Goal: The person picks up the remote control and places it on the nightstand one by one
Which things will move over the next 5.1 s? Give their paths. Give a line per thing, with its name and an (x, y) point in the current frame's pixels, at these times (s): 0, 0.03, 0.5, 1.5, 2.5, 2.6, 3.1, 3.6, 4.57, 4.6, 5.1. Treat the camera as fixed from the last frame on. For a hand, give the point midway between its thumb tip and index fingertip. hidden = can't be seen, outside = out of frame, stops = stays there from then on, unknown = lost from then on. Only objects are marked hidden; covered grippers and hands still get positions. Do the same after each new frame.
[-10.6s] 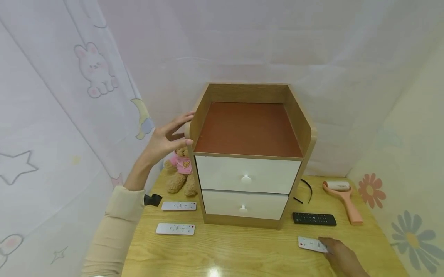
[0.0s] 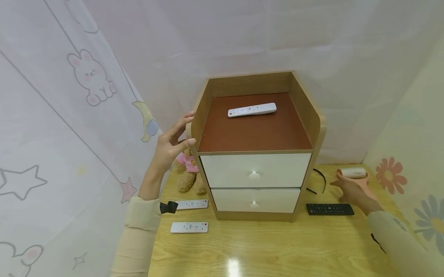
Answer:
black remote control: (330, 209) (330, 209) (330, 209) (330, 209) (330, 209) (330, 210) (330, 209) (332, 210) (338, 192) (338, 191) (345, 174)
right hand: (330, 193) (331, 193) (332, 196) (330, 203) (331, 207) (333, 209) (332, 211) (332, 212) (339, 196) (339, 195) (349, 180)

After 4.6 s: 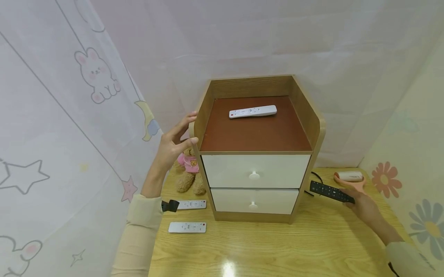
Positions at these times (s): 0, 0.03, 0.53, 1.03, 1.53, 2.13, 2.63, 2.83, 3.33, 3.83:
black remote control: (335, 194) (335, 193) (342, 176) (349, 163) (357, 151) (365, 131) (367, 114) (363, 109) (349, 94) (321, 86)
right hand: (336, 197) (336, 197) (346, 182) (352, 168) (362, 157) (373, 138) (376, 121) (373, 115) (358, 99) (331, 90)

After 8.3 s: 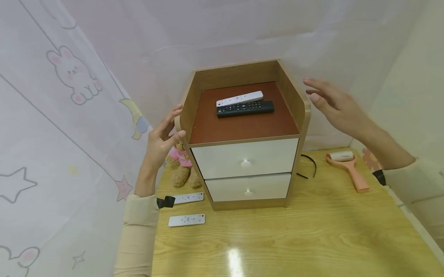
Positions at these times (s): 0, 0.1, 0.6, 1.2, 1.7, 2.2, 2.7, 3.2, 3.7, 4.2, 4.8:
white remote control: (187, 220) (187, 220) (187, 220) (187, 220) (187, 220) (185, 220) (185, 221) (186, 220) (180, 214) (169, 201) (158, 181)
left hand: (177, 122) (176, 122) (172, 125) (181, 186) (181, 213) (181, 217) (177, 223) (176, 224) (168, 219) (158, 207) (147, 190)
right hand: (302, 89) (301, 94) (296, 108) stops

